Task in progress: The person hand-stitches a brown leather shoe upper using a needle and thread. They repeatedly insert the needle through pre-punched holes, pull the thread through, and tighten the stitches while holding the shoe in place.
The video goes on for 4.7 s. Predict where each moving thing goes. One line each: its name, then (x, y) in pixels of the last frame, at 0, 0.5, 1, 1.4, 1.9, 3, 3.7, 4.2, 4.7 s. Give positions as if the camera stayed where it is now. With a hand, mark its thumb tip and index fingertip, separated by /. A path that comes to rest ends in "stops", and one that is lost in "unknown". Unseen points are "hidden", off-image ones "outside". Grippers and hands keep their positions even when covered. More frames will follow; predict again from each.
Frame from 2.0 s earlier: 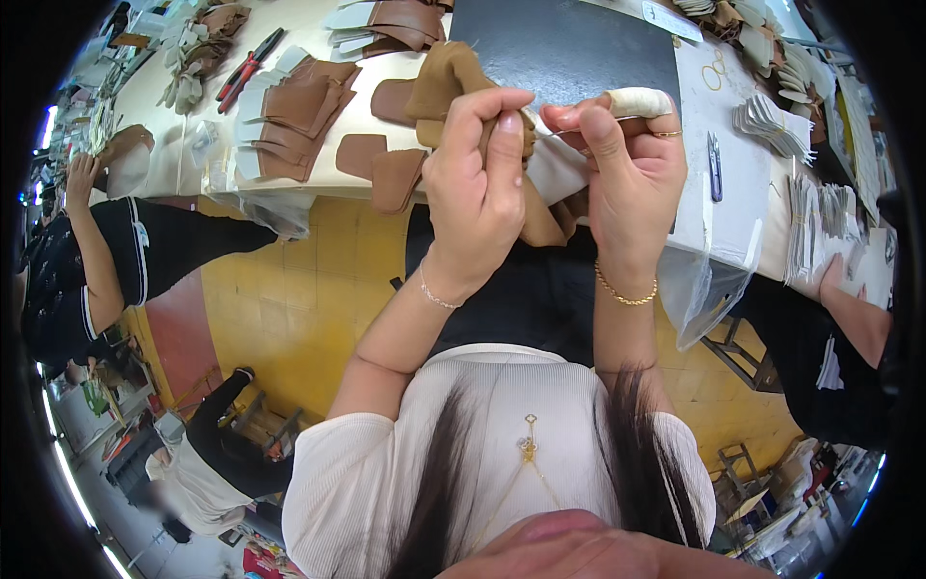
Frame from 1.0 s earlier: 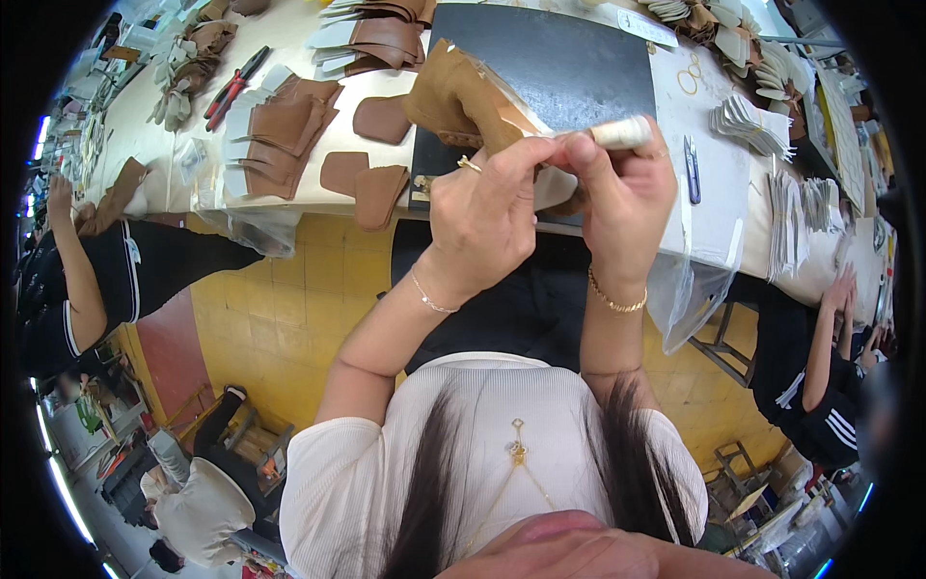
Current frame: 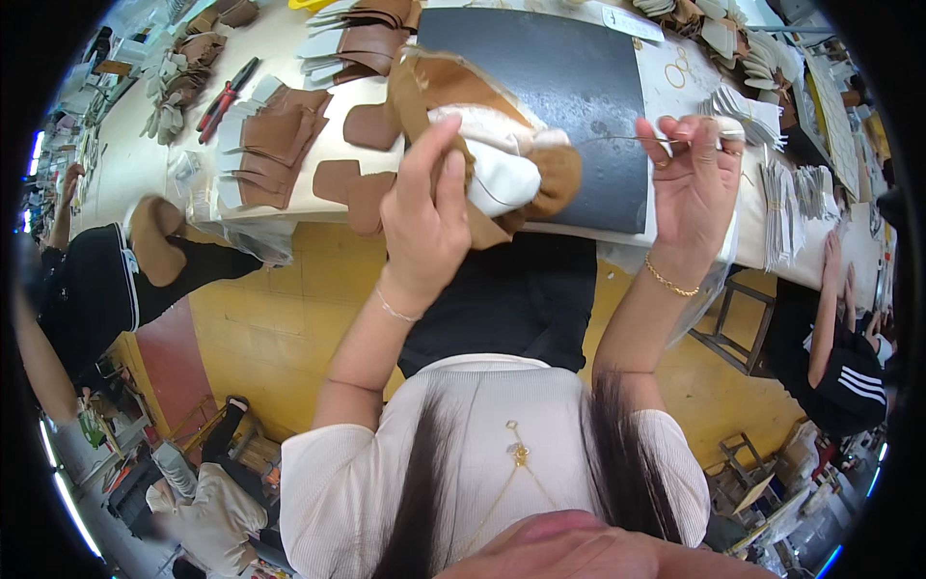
brown leather shoe upper: (485, 148) (480, 161) (474, 160) (473, 160) (475, 164) (536, 202) (534, 232) (543, 224) (528, 202)
sewing needle with thread: (644, 139) (567, 146) (476, 163) (476, 164) (476, 170) (497, 196) (534, 199) (548, 167) (538, 151)
left hand: (456, 162)/(454, 132) (420, 139)/(433, 114) (443, 140)/(450, 109) (446, 142)/(452, 110) (451, 147)/(453, 109) (509, 158)/(517, 124) (577, 137)/(577, 156) (537, 118)/(563, 127) (528, 102)/(547, 120)
right hand: (731, 113)/(711, 114) (763, 176)/(751, 145) (539, 186)/(539, 177) (541, 194)/(540, 182) (537, 205)/(535, 188) (537, 176)/(536, 156) (574, 172)/(559, 141) (553, 176)/(566, 162) (542, 167)/(555, 155)

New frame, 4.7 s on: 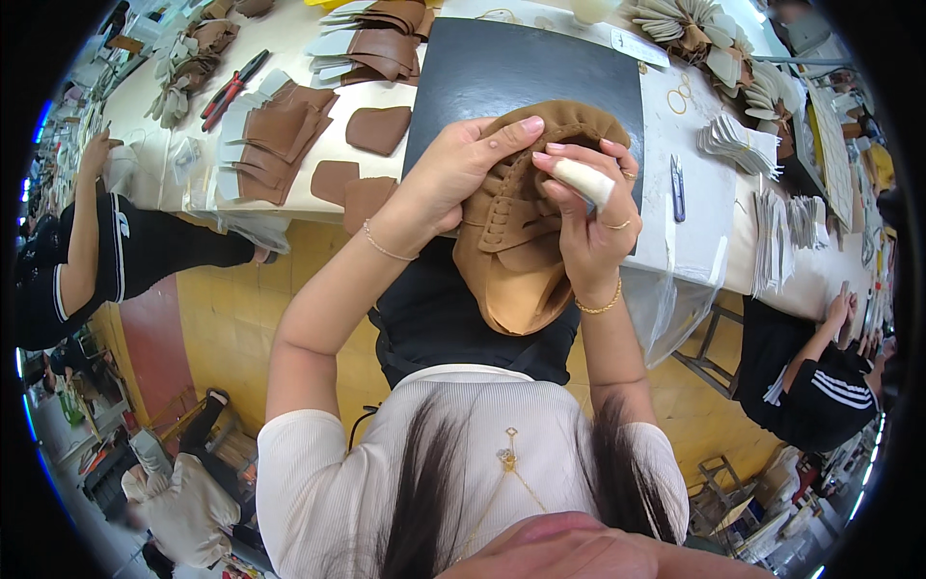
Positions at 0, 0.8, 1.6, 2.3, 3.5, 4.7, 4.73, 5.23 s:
brown leather shoe upper: (524, 217) (480, 243) (500, 237) (492, 237) (510, 255) (517, 271) (516, 269) (502, 263)
sewing needle with thread: (538, 168) (782, 210) (513, 207) (493, 207) hidden hidden hidden (522, 329)
left hand: (533, 119)/(549, 138) (488, 148)/(511, 168) (476, 150)/(507, 157) (469, 164)/(488, 161) (484, 334)/(497, 335) (482, 341)/(499, 326) (483, 340)/(497, 327) (492, 332)/(484, 336)
right hand: (540, 184)/(554, 173) (799, 215)/(791, 209) (547, 234)/(542, 211) (527, 241)/(527, 229) (535, 332)/(542, 316) (805, 272)/(777, 251) (768, 268)/(744, 250) (562, 323)/(573, 313)

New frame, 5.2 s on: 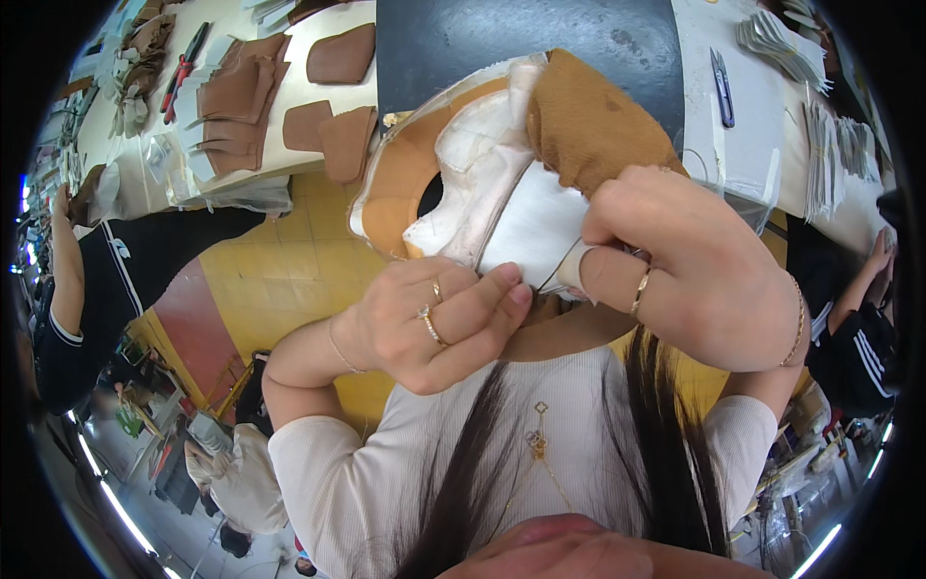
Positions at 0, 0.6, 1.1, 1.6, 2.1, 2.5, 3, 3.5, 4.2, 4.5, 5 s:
brown leather shoe upper: (514, 195) (507, 194) (551, 249) (550, 252) (605, 87) (570, 124) (542, 129) (543, 127) (543, 125) (554, 130) (558, 142)
sewing needle with thread: (547, 289) (544, 293) hidden hidden hidden hidden hidden hidden hidden hidden (578, 127)
left hand: (510, 286)/(500, 294) (513, 297)/(506, 292) (605, 190)/(581, 208) (598, 205)/(576, 154) (575, 243)/(580, 140) (513, 235)/(516, 182) (466, 235)/(467, 203) (472, 245)/(481, 218) (475, 227)/(486, 205) (496, 236)/(501, 207) (499, 237)/(531, 208)
right hand: (600, 279)/(614, 265) (580, 279)/(601, 263) (583, 203)/(584, 187) (568, 204)/(577, 186) (591, 158)/(600, 116) (536, 215)/(544, 168) (514, 210)/(516, 177) (529, 216)/(529, 193) (539, 216)/(545, 190) (573, 242)/(593, 201) (599, 133)/(601, 124)

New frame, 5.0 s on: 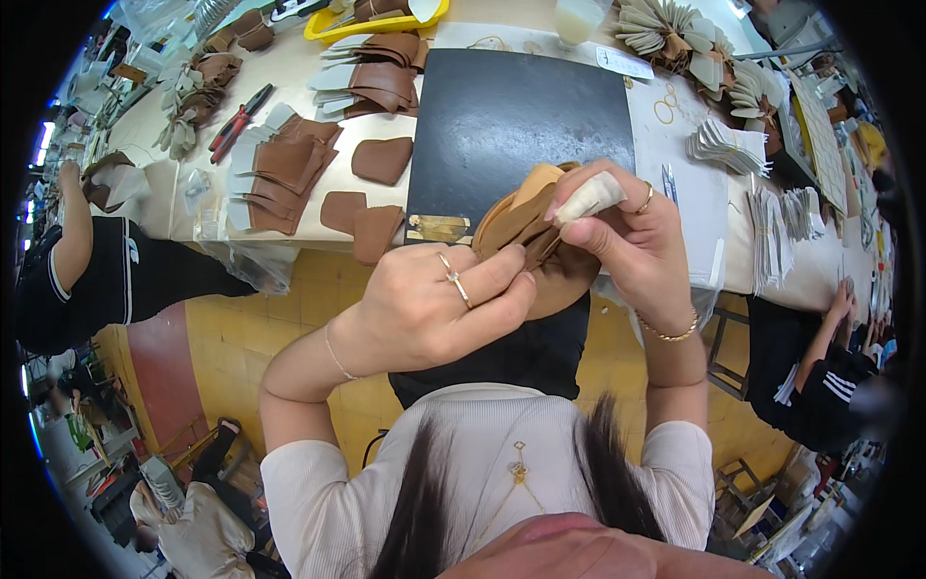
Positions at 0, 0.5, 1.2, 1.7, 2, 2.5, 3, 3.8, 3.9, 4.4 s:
brown leather shoe upper: (538, 239) (549, 272) (545, 270) (542, 270) (540, 269) (532, 289) (531, 324) stops
sewing needle with thread: (550, 229) (762, 177) (541, 308) (540, 308) (540, 309) hidden hidden hidden hidden hidden
left hand: (497, 301)/(520, 278) (499, 339)/(521, 323) (486, 325)/(501, 319) (485, 328)/(503, 321) (487, 328)/(508, 319) (546, 197)/(553, 199) (547, 242)/(545, 251) (553, 259)/(553, 269) stops
right hand: (562, 231)/(563, 227) (807, 147)/(789, 140) (606, 321)/(583, 297) (596, 324)/(582, 302) (587, 324)/(587, 318) (545, 205)/(533, 209) (563, 231)/(557, 252) (568, 251)/(564, 262) (581, 259)/(574, 259) (583, 273)/(580, 258)

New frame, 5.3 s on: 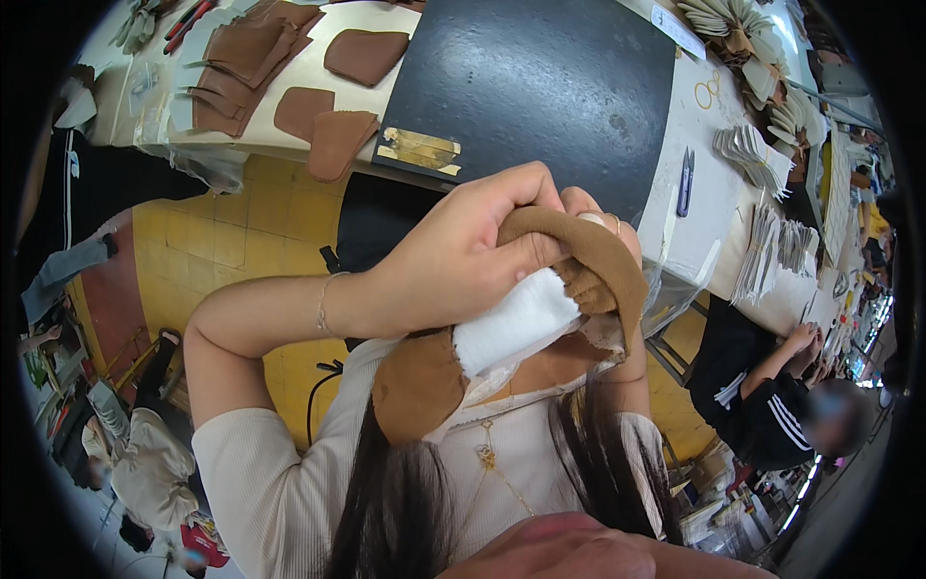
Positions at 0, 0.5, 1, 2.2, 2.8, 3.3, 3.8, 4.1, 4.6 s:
brown leather shoe upper: (514, 318) (618, 203) (731, 150) (608, 190) (688, 125) (646, 106) (642, 153) (612, 189) (618, 186)
left hand: (573, 249)/(549, 241) (643, 118)/(670, 66) (631, 271)/(726, 245) (569, 282)/(583, 277) (628, 189)/(663, 153) (679, 53)/(666, 45) (602, 252)/(650, 243) (586, 294)/(621, 290) (595, 289)/(624, 284)
right hand: (549, 260)/(540, 246) (647, 174)/(635, 163) (642, 223)/(659, 199) (539, 298)/(553, 285) (640, 194)/(654, 180) (672, 125)/(674, 114) (624, 256)/(635, 247) (596, 291)/(599, 296) (611, 282)/(614, 293)

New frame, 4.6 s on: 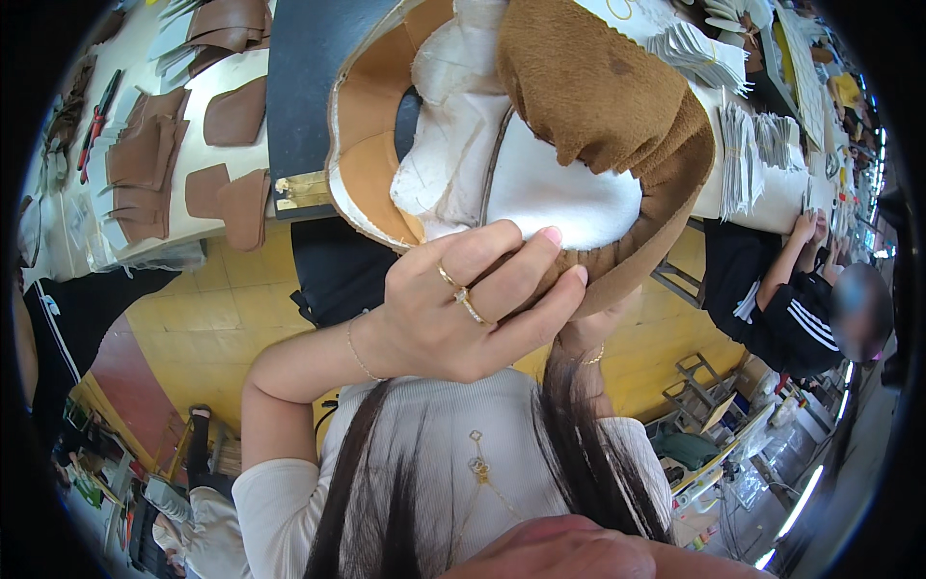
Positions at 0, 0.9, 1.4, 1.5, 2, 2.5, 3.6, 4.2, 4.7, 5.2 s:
brown leather shoe upper: (524, 152) (525, 141) (522, 144) (526, 141) (523, 142) (517, 129) (512, 145) (489, 180) (473, 172) (477, 169)
sewing needle with thread: hidden hidden hidden hidden hidden hidden (595, 214) hidden hidden (508, 270)
left hand: (533, 279)/(562, 269) (549, 288)/(573, 266) (530, 288)/(560, 257) (530, 286)/(556, 252) (528, 285)/(554, 257) (509, 269)/(556, 248) (519, 274)/(543, 254) (509, 287)/(532, 272) (473, 287)/(493, 280) (473, 287)/(494, 282)
right hand: (563, 255)/(573, 264) (540, 266)/(553, 246) (553, 259)/(560, 243) (550, 262)/(558, 246) (555, 253)/(562, 248) (535, 267)/(526, 273) (606, 228)/(604, 207) (780, 194)/(766, 185) (696, 276)/(699, 249) (569, 311)/(574, 298)

